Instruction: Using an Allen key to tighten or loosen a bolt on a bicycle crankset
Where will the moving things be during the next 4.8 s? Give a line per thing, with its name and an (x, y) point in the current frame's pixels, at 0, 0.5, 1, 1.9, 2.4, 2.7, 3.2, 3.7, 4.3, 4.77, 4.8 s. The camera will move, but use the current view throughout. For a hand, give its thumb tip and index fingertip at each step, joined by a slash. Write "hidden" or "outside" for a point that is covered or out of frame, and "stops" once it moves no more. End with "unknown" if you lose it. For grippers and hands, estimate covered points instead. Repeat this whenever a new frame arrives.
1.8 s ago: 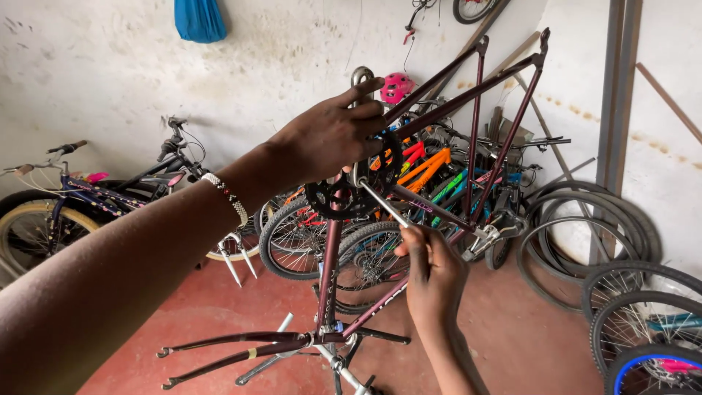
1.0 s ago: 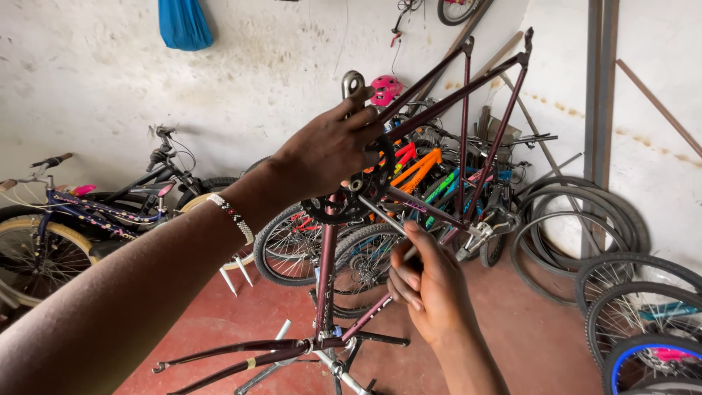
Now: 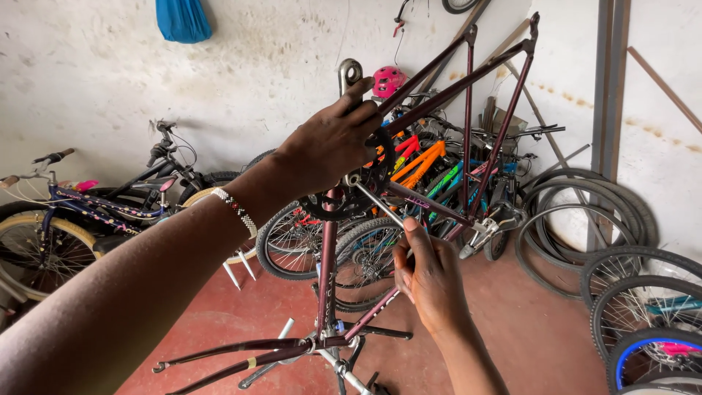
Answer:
silver L-shaped Allen key: (382, 206) (383, 201) (383, 196) (377, 196) (371, 193) (368, 189) (361, 186) (369, 183) stops
left hand: (354, 156)/(356, 158) (354, 159)/(360, 161) (343, 178)/(362, 152) (353, 167)/(314, 142) (353, 182)/(321, 168) (342, 182)/(323, 168) (341, 183)/(323, 166) (336, 172)/(321, 164) (330, 181)/(305, 180) (329, 131)/(316, 152) (327, 132)/(317, 154)
right hand: (409, 221)/(398, 267) (409, 217)/(400, 265) (408, 212)/(391, 243) (397, 206)/(372, 216) (389, 207)/(368, 207) (381, 205)/(367, 201) (372, 199)/(358, 202) (389, 192)/(370, 195) stops

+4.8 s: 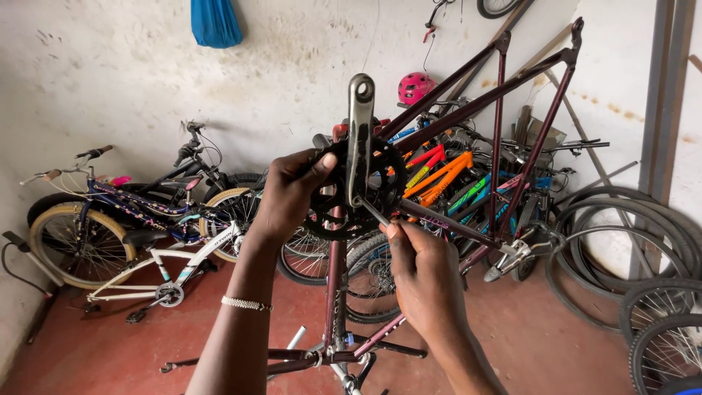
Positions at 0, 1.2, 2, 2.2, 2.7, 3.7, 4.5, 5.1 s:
left hand: (334, 158)/(323, 182) (337, 163)/(337, 170) (335, 161)/(318, 187) (336, 161)/(318, 187) (332, 159)/(317, 183) (332, 161)/(326, 184) (333, 162)/(334, 177) (336, 161)/(324, 190)
right hand: (395, 228)/(377, 231) (384, 232)/(372, 229) (377, 236)/(366, 251) (376, 237)/(370, 265) (388, 240)/(371, 240) (391, 224)/(378, 228) (395, 230)/(382, 228) (390, 228)/(375, 233)

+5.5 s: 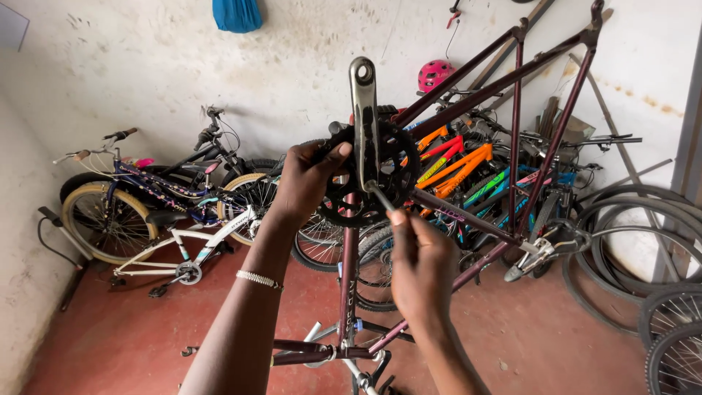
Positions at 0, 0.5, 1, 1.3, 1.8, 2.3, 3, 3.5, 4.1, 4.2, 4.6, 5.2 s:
silver L-shaped Allen key: (384, 200) (381, 207) (389, 213) (400, 228) (403, 285) (389, 276) (402, 236) (359, 254) (337, 244) (336, 233) (363, 211) (414, 197)
left hand: (350, 146)/(340, 171) (356, 147)/(355, 164) (347, 155)/(347, 168) (349, 152)/(341, 148) (358, 260)/(375, 281) (366, 268)/(377, 279) (398, 82)/(353, 14) (373, 79)/(375, 83) (364, 75)/(370, 102) (366, 71)/(374, 104) (423, 66)/(379, 116) (390, 99)/(363, 95)
right hand: (396, 216)/(382, 222) (396, 218)/(383, 225) (407, 227)/(393, 232) (425, 243)/(413, 232) (402, 259)/(402, 260) (385, 291)/(372, 280) (397, 254)/(393, 264) (378, 219)/(366, 234) (370, 218)/(348, 232) (368, 213)/(344, 223) (359, 220)/(355, 223) (376, 210)/(387, 187)

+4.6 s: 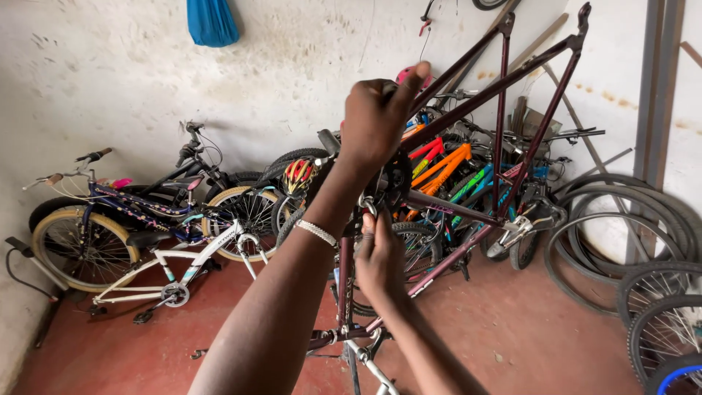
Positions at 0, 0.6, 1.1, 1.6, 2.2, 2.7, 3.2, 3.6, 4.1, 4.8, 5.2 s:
silver L-shaped Allen key: (371, 211) (422, 193) (417, 164) (359, 214) (394, 227) (430, 168) (345, 214) (347, 224) (382, 244) (432, 193) (325, 218)
left hand: (429, 71)/(388, 118) (399, 102)/(372, 100) (373, 176)/(369, 199) (351, 208)/(354, 214) (374, 274)/(375, 286) (342, 216)/(327, 219) (320, 229)/(266, 232) (355, 235)/(299, 218) (360, 296)/(364, 265) (346, 207)/(341, 200) (336, 217)/(331, 213)
right hand: (368, 219)/(364, 223) (387, 208)/(395, 186) (390, 213)/(417, 182) (385, 218)/(374, 208) (387, 228)/(383, 229) (395, 204)/(427, 183) (383, 213)/(380, 224) (383, 218)/(380, 222) (371, 255)/(366, 246) (430, 186)/(468, 170) (354, 221)/(339, 218)

